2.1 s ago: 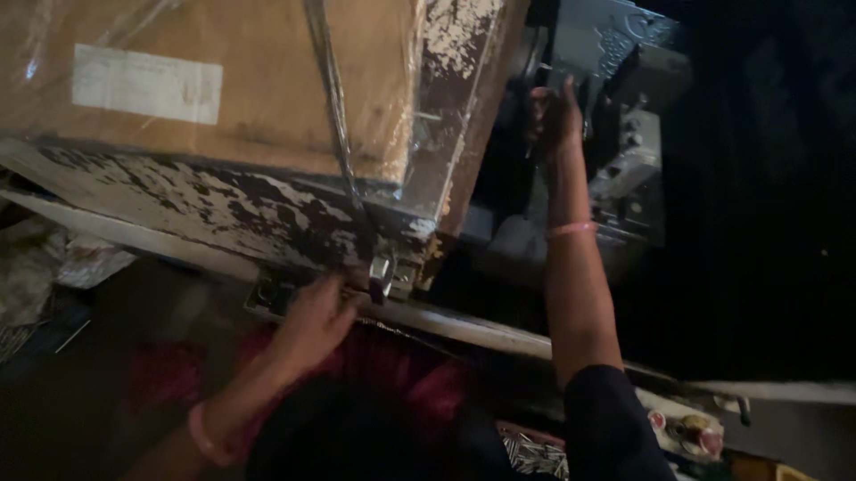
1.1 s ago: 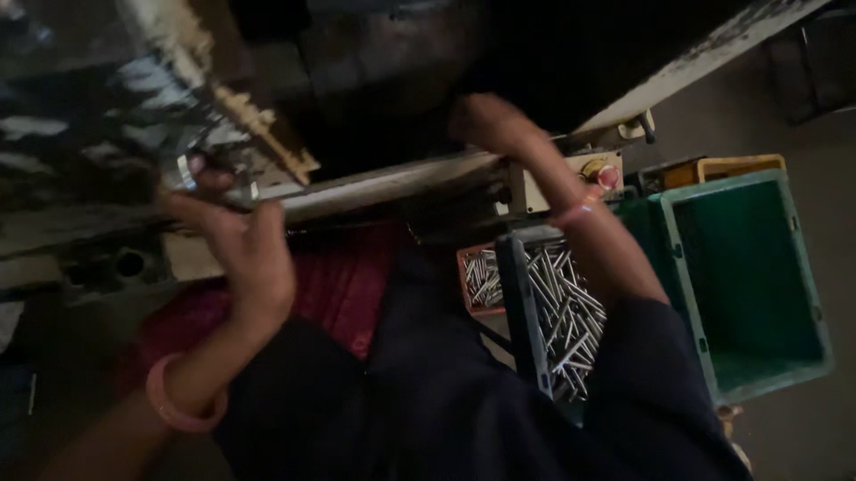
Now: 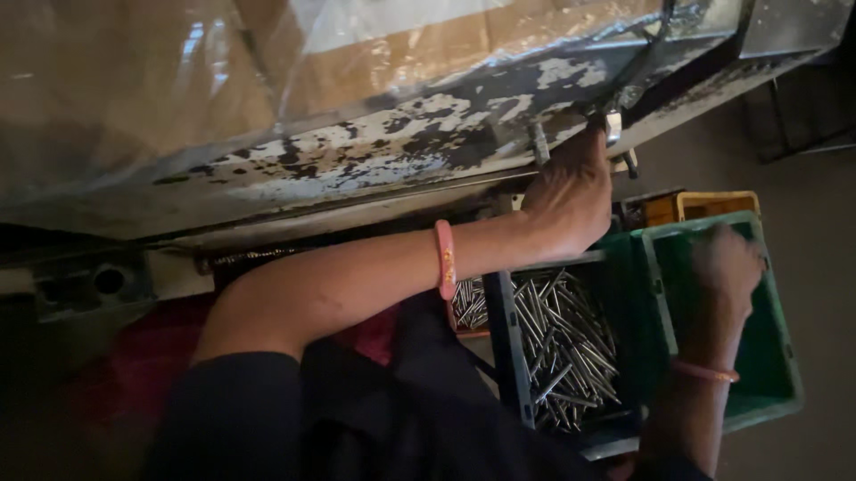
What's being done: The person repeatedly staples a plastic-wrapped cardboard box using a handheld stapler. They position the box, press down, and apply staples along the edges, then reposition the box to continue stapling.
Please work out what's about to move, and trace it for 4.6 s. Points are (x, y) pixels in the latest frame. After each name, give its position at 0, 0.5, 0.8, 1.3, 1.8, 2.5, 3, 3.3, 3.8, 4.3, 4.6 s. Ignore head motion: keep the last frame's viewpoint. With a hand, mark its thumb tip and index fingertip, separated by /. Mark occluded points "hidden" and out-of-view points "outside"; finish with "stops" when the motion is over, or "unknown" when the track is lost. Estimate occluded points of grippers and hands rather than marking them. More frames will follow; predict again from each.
sliding machine door covered with plastic-wrapped cardboard: (308, 87) outside stops
left hand: (583, 189)/(590, 151) (427, 93)/outside (268, 2)/outside (270, 0)/outside (272, 8)/outside (264, 4)/outside (271, 7)/outside (274, 8)/outside (270, 9)/outside (267, 5)/outside (267, 10)/outside
right hand: (698, 240)/(713, 234) (693, 37)/(699, 4) outside outside outside outside outside outside outside outside outside

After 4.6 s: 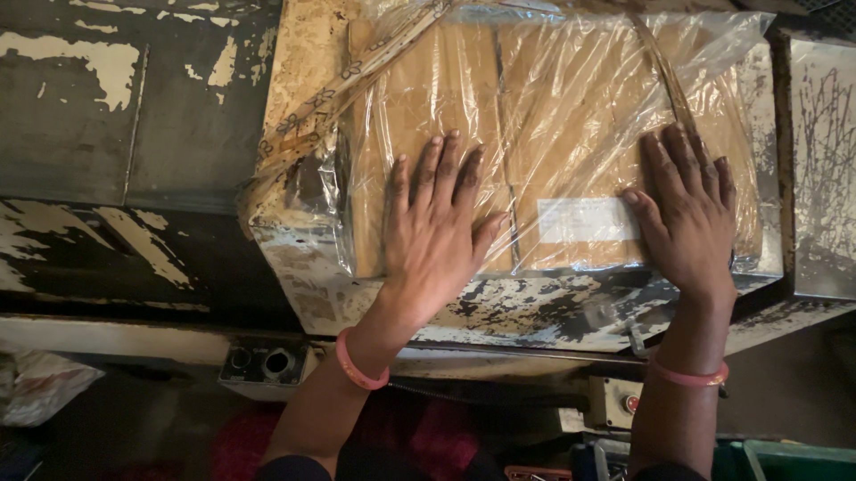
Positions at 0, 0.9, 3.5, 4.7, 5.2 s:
sliding machine door covered with plastic-wrapped cardboard: (512, 199) (512, 199) (512, 199) (450, 247) (245, 201)
thin steel pin: hidden hidden hidden (641, 456) (597, 339)
left hand: (503, 212)/(469, 148) (499, 213)/(465, 149) (511, 274)/(505, 237) (686, 320)/(667, 321) (477, 322)/(464, 326)
right hand: (631, 187)/(650, 132) (628, 186)/(646, 131) (649, 334)/(654, 333) (634, 461)/(639, 450) (619, 346)/(608, 335)

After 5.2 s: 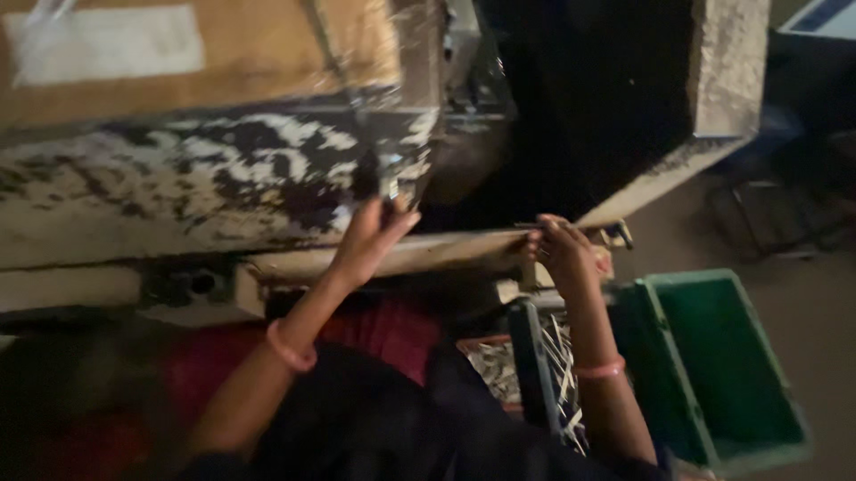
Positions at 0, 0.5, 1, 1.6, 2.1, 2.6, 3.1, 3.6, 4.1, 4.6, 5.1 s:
sliding machine door covered with plastic-wrapped cardboard: (94, 73) outside outside (8, 22) outside (34, 44) (34, 44) (34, 44) (34, 44) outside (268, 155)
thin steel pin: (530, 224) (405, 67) (392, 38) (378, 7) hidden hidden hidden hidden hidden hidden hidden
left hand: (413, 217)/(401, 224) (337, 245)/(334, 263) (347, 258)/(348, 257) (343, 264)/(342, 266) (347, 264)/(345, 264) (206, 274)/(193, 264) (196, 340)/(191, 348) (187, 311)/(178, 314) (207, 297)/(189, 315) (322, 222)/(324, 207) (316, 230)/(279, 181)
right hand: (548, 227)/(539, 219) (403, 65)/(402, 60) outside outside/(385, 2) outside/(372, 12) (388, 22)/(379, 27) (412, 22)/(404, 27) (382, 11)/(376, 8) outside/(377, 15) (430, 49)/(413, 73) (600, 205)/(598, 210)

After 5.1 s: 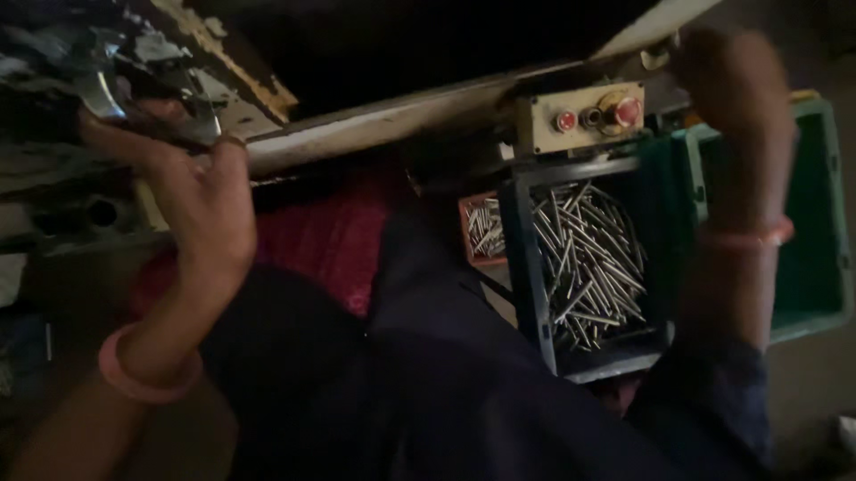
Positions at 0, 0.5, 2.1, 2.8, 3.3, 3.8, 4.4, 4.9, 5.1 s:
sliding machine door covered with plastic-wrapped cardboard: (53, 73) (221, 48) outside stops
left hand: (223, 162)/(116, 106) (482, 135)/(417, 54) outside outside outside outside outside outside outside
right hand: (674, 58)/(669, 64) (577, 200)/(586, 203) outside outside outside outside outside outside outside

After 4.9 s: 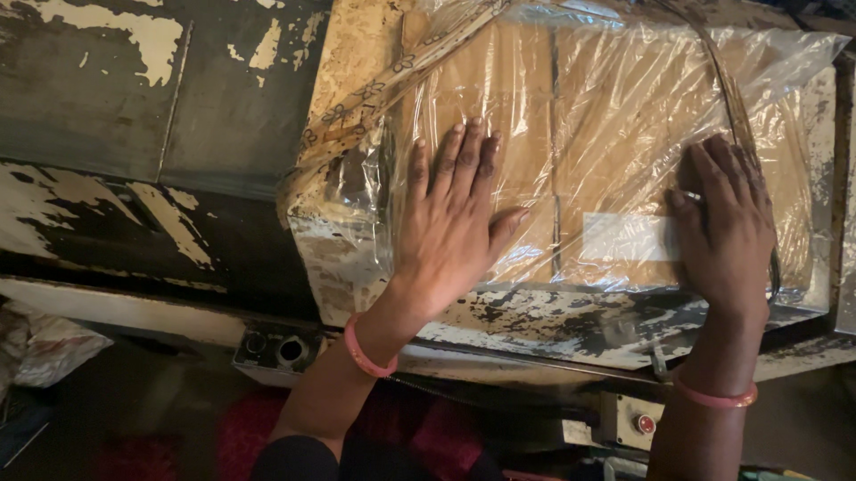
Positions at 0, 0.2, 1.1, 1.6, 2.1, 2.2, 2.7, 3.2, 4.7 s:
thin steel pin: (691, 195) (692, 196) (688, 196) (687, 195) (687, 196) (686, 196) (687, 198) (689, 192) (694, 269)
left hand: (523, 211)/(486, 135) (523, 211)/(486, 135) (523, 210)/(485, 136) (521, 209)/(484, 136) (523, 211)/(485, 137) (522, 211)/(485, 137) (519, 210)/(485, 138) (517, 208)/(480, 136) (607, 265)/(593, 203)
right hand: (676, 191)/(696, 145) (677, 191)/(697, 145) (672, 192)/(694, 145) (671, 192)/(692, 147) (672, 193)/(692, 148) (673, 193)/(691, 148) (671, 195)/(691, 155) (671, 191)/(696, 149) (692, 260)/(701, 225)

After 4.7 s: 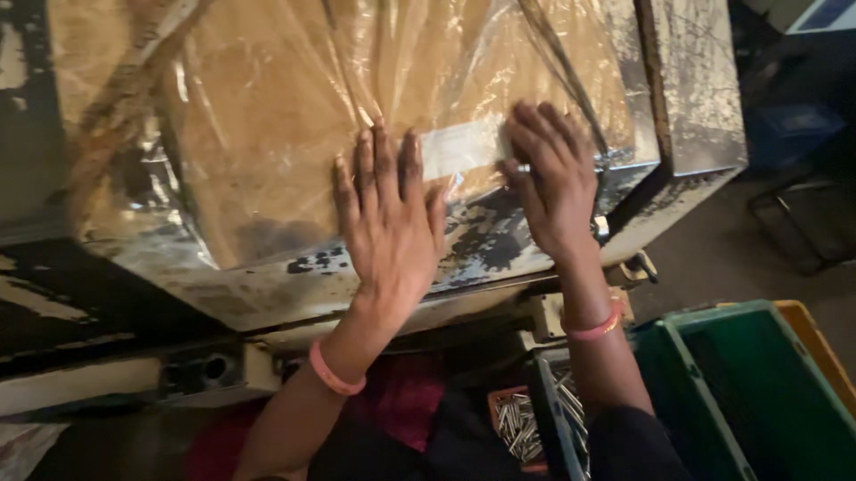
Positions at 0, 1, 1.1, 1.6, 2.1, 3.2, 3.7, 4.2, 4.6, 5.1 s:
sliding machine door covered with plastic-wrapped cardboard: (381, 140) (344, 154) (298, 157) outside outside outside outside stops
thin steel pin: (523, 168) (637, 238) (616, 239) (445, 238) hidden hidden hidden hidden hidden hidden
left hand: (446, 192)/(407, 136) (568, 258)/(570, 246) (552, 262)/(546, 258) (316, 292)/(320, 311) (317, 309)/(317, 330) (324, 315)/(328, 317) (210, 356)/(203, 356) (223, 393)/(233, 399) (219, 389)/(227, 402) (224, 378)/(211, 393)
right hand: (516, 160)/(516, 124) (657, 233)/(635, 227) (636, 234)/(616, 230) (448, 230)/(436, 225) (375, 93)/(369, 86) (366, 57)/(366, 74) (364, 69)/(360, 75) (384, 63)/(370, 72) (373, 77)/(362, 79) (370, 69)/(374, 86)

